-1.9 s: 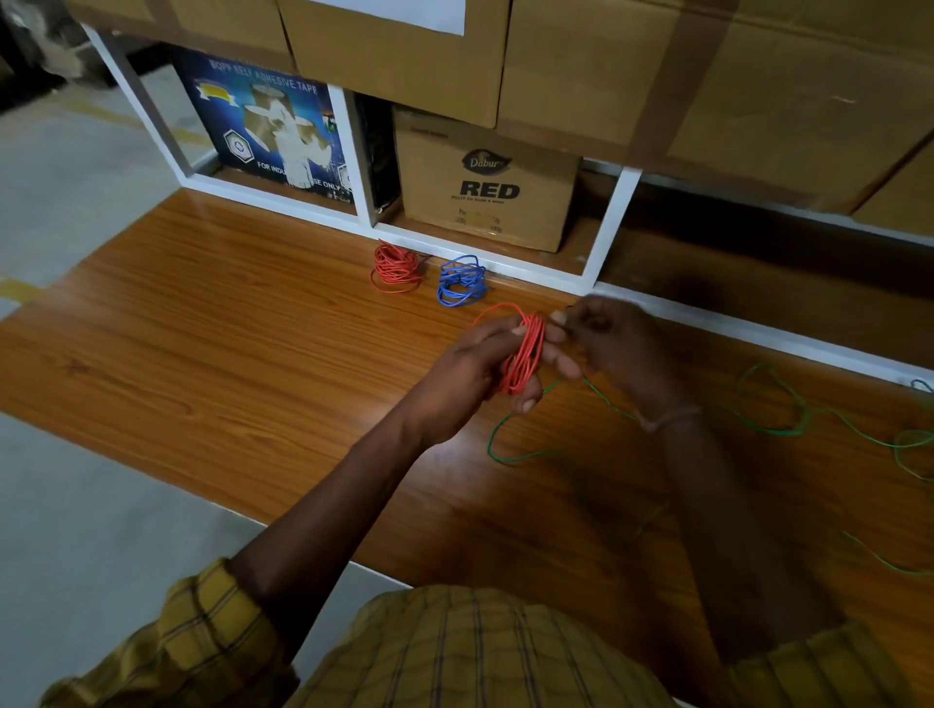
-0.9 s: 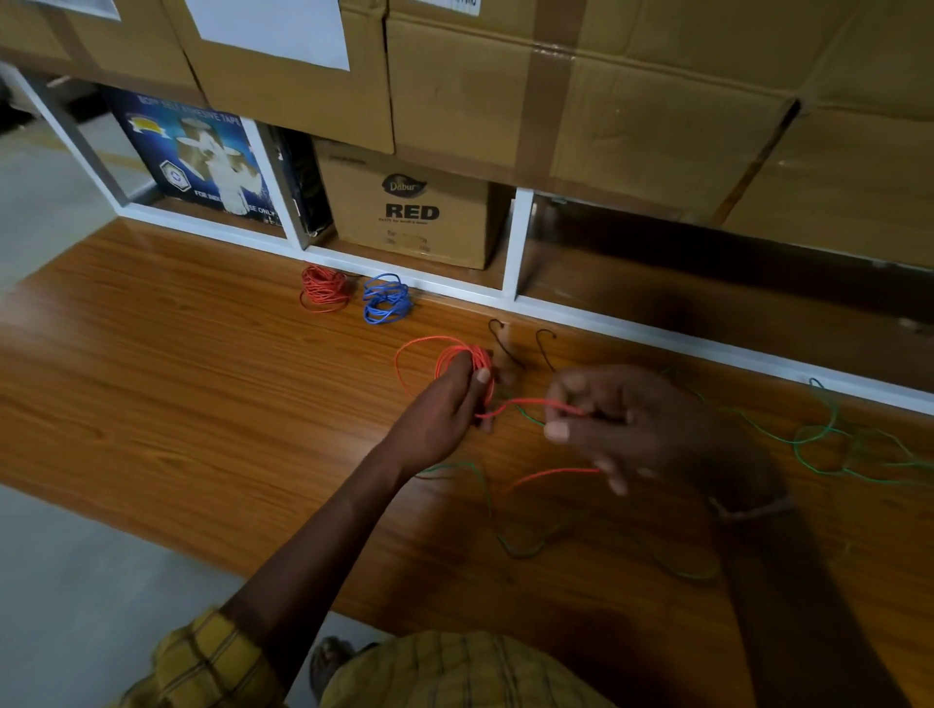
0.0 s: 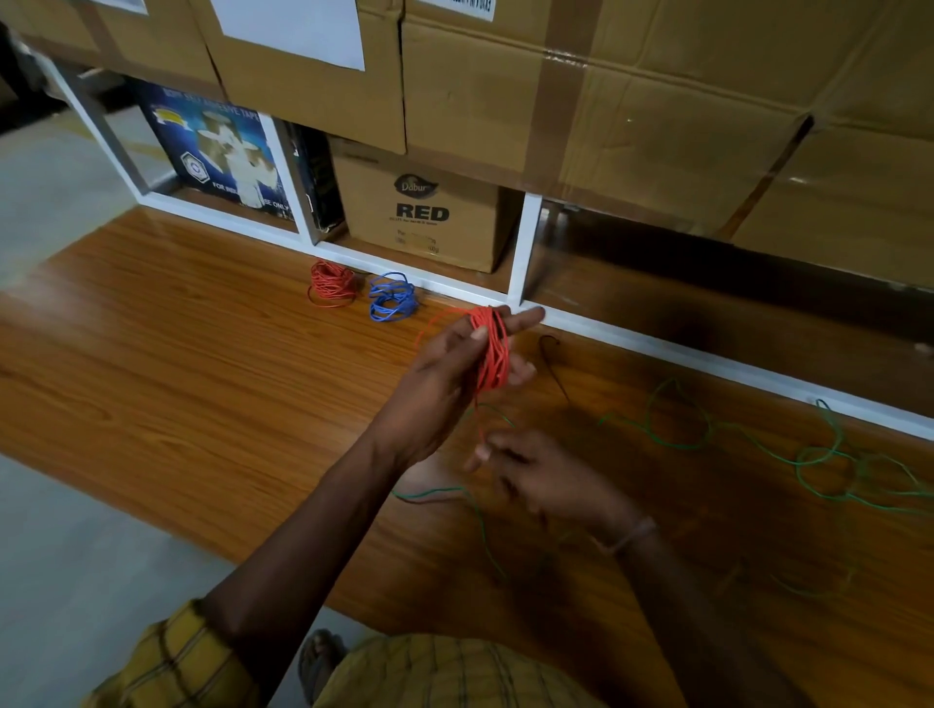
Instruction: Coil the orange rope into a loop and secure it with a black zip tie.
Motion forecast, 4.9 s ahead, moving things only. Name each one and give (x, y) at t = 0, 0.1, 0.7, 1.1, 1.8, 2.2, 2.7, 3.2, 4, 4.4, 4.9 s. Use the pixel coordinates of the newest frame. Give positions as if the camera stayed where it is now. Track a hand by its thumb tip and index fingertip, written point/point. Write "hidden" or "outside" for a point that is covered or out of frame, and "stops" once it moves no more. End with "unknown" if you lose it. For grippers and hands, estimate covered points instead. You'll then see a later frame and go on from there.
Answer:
orange rope: (492, 347) (483, 342) (497, 396) (475, 355) (483, 406) (465, 355) (441, 342) (474, 413) (456, 388) (433, 363) (428, 343)
left hand: (490, 336)/(519, 329) (481, 331)/(505, 324) (494, 385)/(520, 381) (469, 331)/(502, 329) (481, 397)/(501, 400) (456, 338)/(499, 334) (460, 347)/(460, 355) (468, 404)/(481, 428) (443, 351)/(449, 375) (433, 331)/(429, 354) (434, 300)/(423, 313)
right hand: (480, 448)/(476, 472) (474, 485)/(475, 493) (547, 299)/(542, 316) (473, 417)/(457, 432) (523, 352)/(528, 355) (509, 379)/(495, 384) (459, 497)/(450, 501) (526, 386)/(523, 384) (472, 391)/(485, 385) (452, 368)/(465, 366) (444, 346)/(457, 348)

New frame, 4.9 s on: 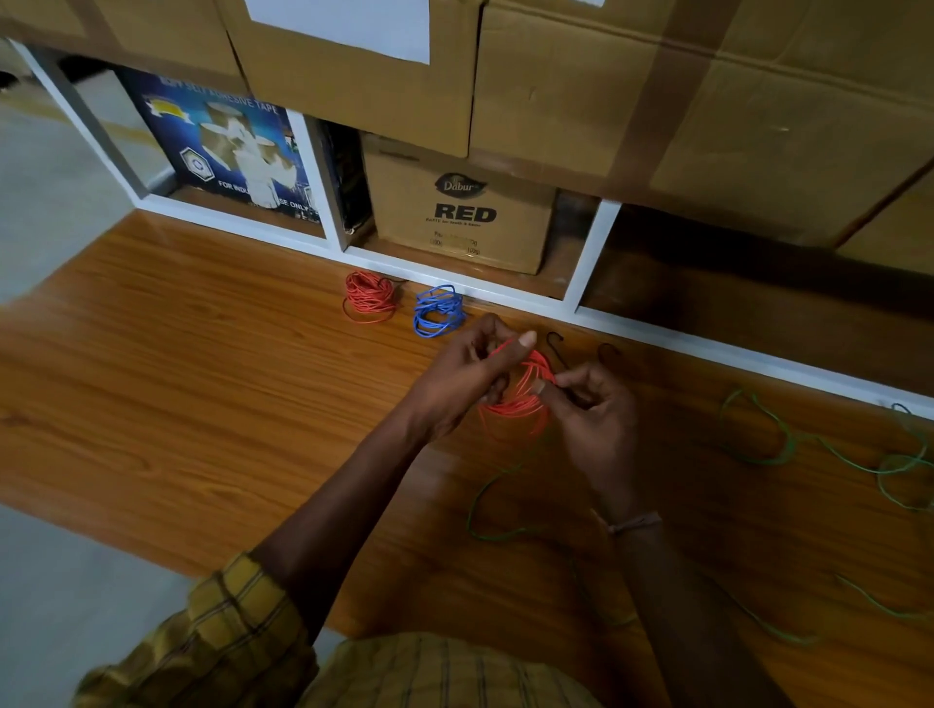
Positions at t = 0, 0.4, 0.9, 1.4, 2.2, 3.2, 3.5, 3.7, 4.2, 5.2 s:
orange rope: (520, 384) (520, 364) (497, 362) (490, 362) (502, 397) (519, 384) (533, 381) (531, 386) (535, 383) (525, 369)
black zip tie: (556, 350) (556, 350) (558, 357) (540, 350) hidden (528, 340) (577, 340) (571, 339) (566, 305) (541, 322)
left hand: (527, 337)/(513, 351) (523, 338)/(530, 342) (492, 331)/(478, 357) (482, 329)/(472, 352) (508, 344)/(501, 376) (518, 338)/(519, 353) (526, 325)/(540, 331) (525, 331)/(531, 345) (528, 327)/(526, 337) (528, 323)/(525, 325)
right hand: (535, 385)/(553, 388) (536, 373)/(551, 374) (565, 354)/(568, 353) (551, 352)/(549, 353) (521, 386)/(520, 389) (537, 364)/(561, 344) (568, 344)/(575, 337) (576, 333)/(565, 320) (573, 325)/(576, 307) (556, 332)/(552, 335)

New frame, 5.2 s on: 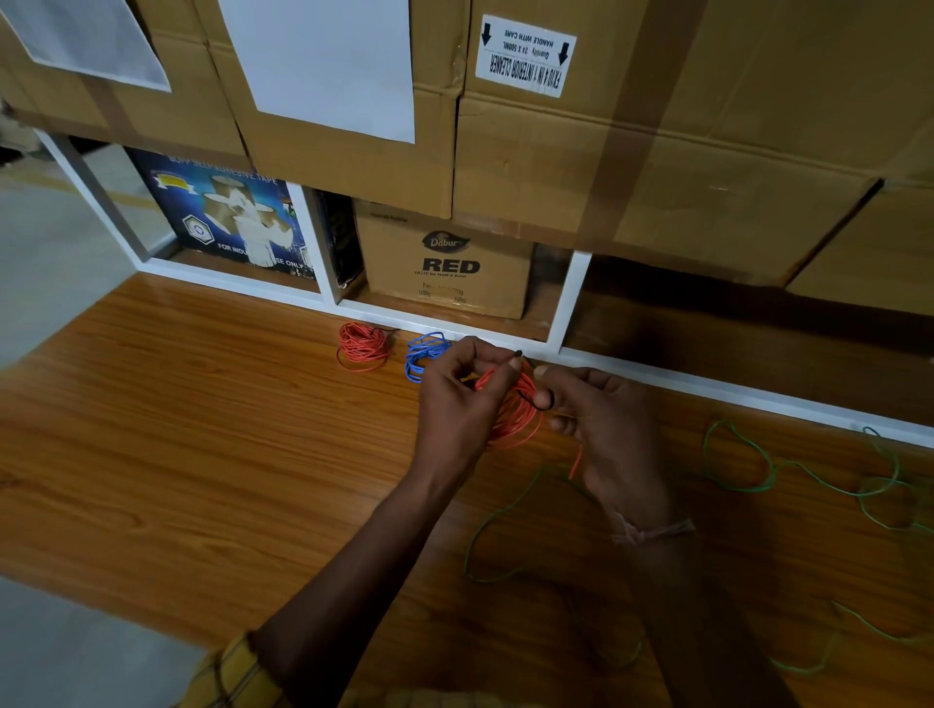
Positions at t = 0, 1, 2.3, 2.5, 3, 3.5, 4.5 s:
orange rope: (512, 407) (513, 407) (506, 402) (505, 400) (504, 403) (495, 412) (495, 451)
black zip tie: (525, 363) (545, 381) (535, 385) (536, 401) (539, 400) (526, 411) (530, 381)
left hand: (512, 365)/(510, 366) (519, 368)/(517, 369) (516, 377)/(519, 372) (516, 377)/(519, 373) (517, 381)/(518, 379) (508, 388)/(509, 382) (506, 410)/(498, 415)
right hand: (538, 372)/(534, 374) (541, 377)/(540, 382) (541, 391)/(539, 393) (540, 391)/(543, 395) (549, 388)/(542, 392) (530, 370)/(526, 362) (562, 338)/(552, 341)

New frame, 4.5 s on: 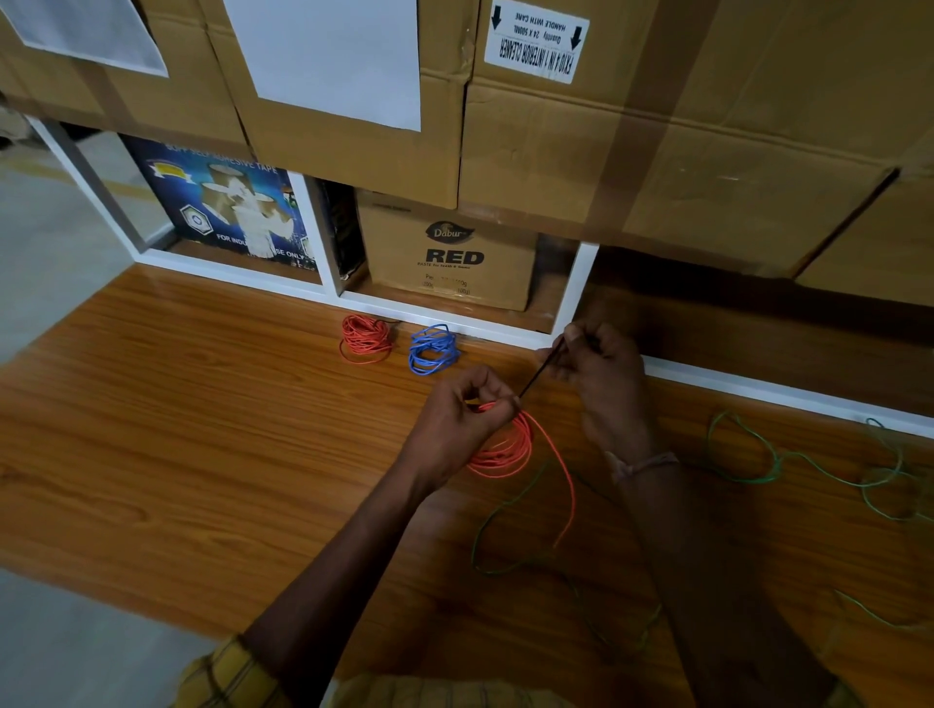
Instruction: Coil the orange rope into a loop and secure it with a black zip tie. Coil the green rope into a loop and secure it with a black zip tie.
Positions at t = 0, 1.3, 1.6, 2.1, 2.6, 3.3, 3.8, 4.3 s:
orange rope: (502, 444) (506, 369) (508, 376) stops
black zip tie: (537, 374) (506, 338) (515, 337) stops
green rope: (741, 479) (741, 479) (741, 479) (741, 479) (676, 539) (678, 548) (660, 512) (648, 466)
left hand: (514, 403)/(506, 408) (480, 371)/(480, 359) (472, 391)/(477, 373) (527, 492)/(528, 485) (554, 505)/(558, 493) (593, 527)/(607, 530) (680, 496)/(664, 519) (664, 484)/(672, 482)
right hand: (571, 330)/(560, 333) (522, 361)/(533, 360) (527, 354)/(529, 354) (600, 445)/(593, 436) (727, 552)/(724, 543) (713, 494)/(707, 491) (683, 595)/(679, 609) (718, 576)/(707, 567)

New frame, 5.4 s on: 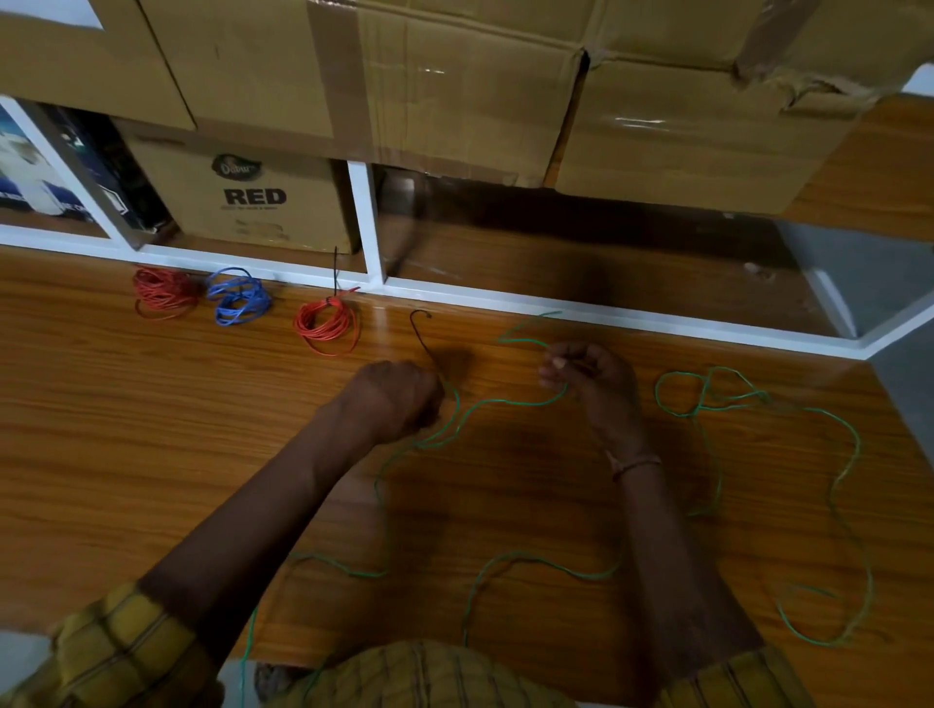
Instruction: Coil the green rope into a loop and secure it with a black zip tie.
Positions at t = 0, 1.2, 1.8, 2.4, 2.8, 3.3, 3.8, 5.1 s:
green rope: (474, 406) (330, 393) (308, 366) (299, 375) (306, 376) (286, 386) (223, 363) (254, 395)
left hand: (436, 410)/(431, 400) (300, 294)/(309, 270) (265, 356)/(317, 352) (290, 340)/(297, 325) (290, 379)/(302, 371) (240, 379)/(296, 360) (225, 349)/(236, 331) (262, 392)/(279, 383)
right hand: (556, 365)/(554, 355) (314, 437)/(319, 424) (347, 310)/(352, 324) (297, 451)/(310, 465) (345, 405)/(346, 393) (309, 374)/(307, 384) (256, 508)/(261, 508) (248, 510)/(263, 515)

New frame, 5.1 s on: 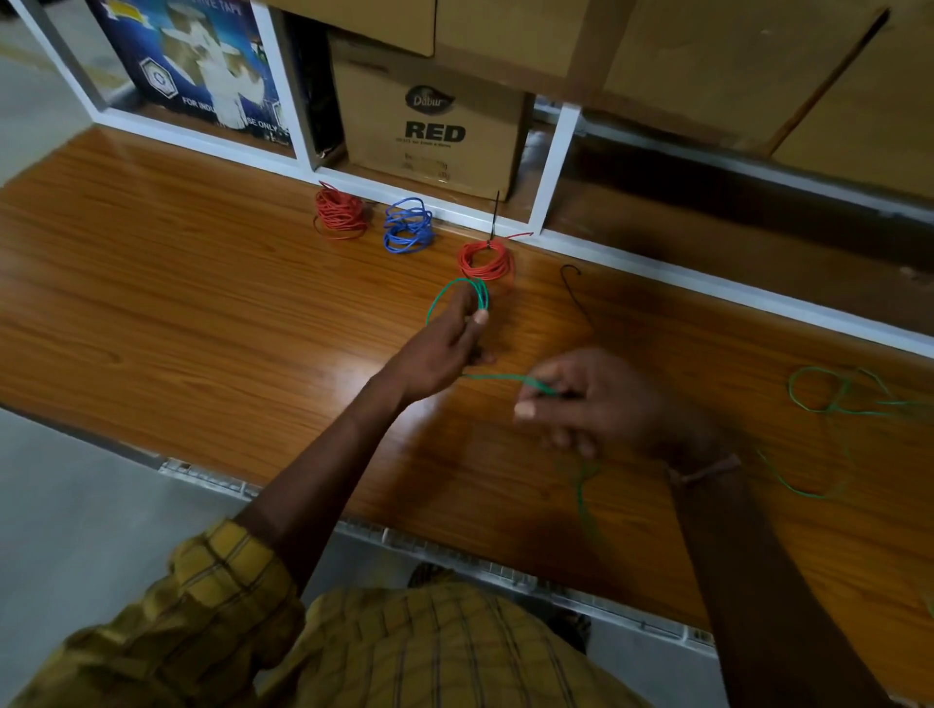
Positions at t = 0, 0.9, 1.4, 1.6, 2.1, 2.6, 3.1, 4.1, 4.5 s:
green rope: (479, 314) (485, 314) (474, 291) (494, 324) (496, 361) (496, 322) (510, 324) (529, 311) (578, 350)
left hand: (485, 312)/(489, 308) (477, 278)/(513, 266) (477, 283)/(482, 279) (499, 322)/(503, 324) (499, 334)/(545, 352) (485, 288)/(510, 283) (517, 324)/(515, 325) (521, 274)/(551, 276) (581, 328)/(591, 332)
right hand: (515, 406)/(521, 414) (506, 380)/(492, 413) (513, 450)/(503, 437) (535, 391)/(536, 398) (557, 332)/(562, 354) (494, 428)/(498, 416) (562, 409)/(558, 400) (517, 432)/(521, 433) (657, 393)/(645, 397)

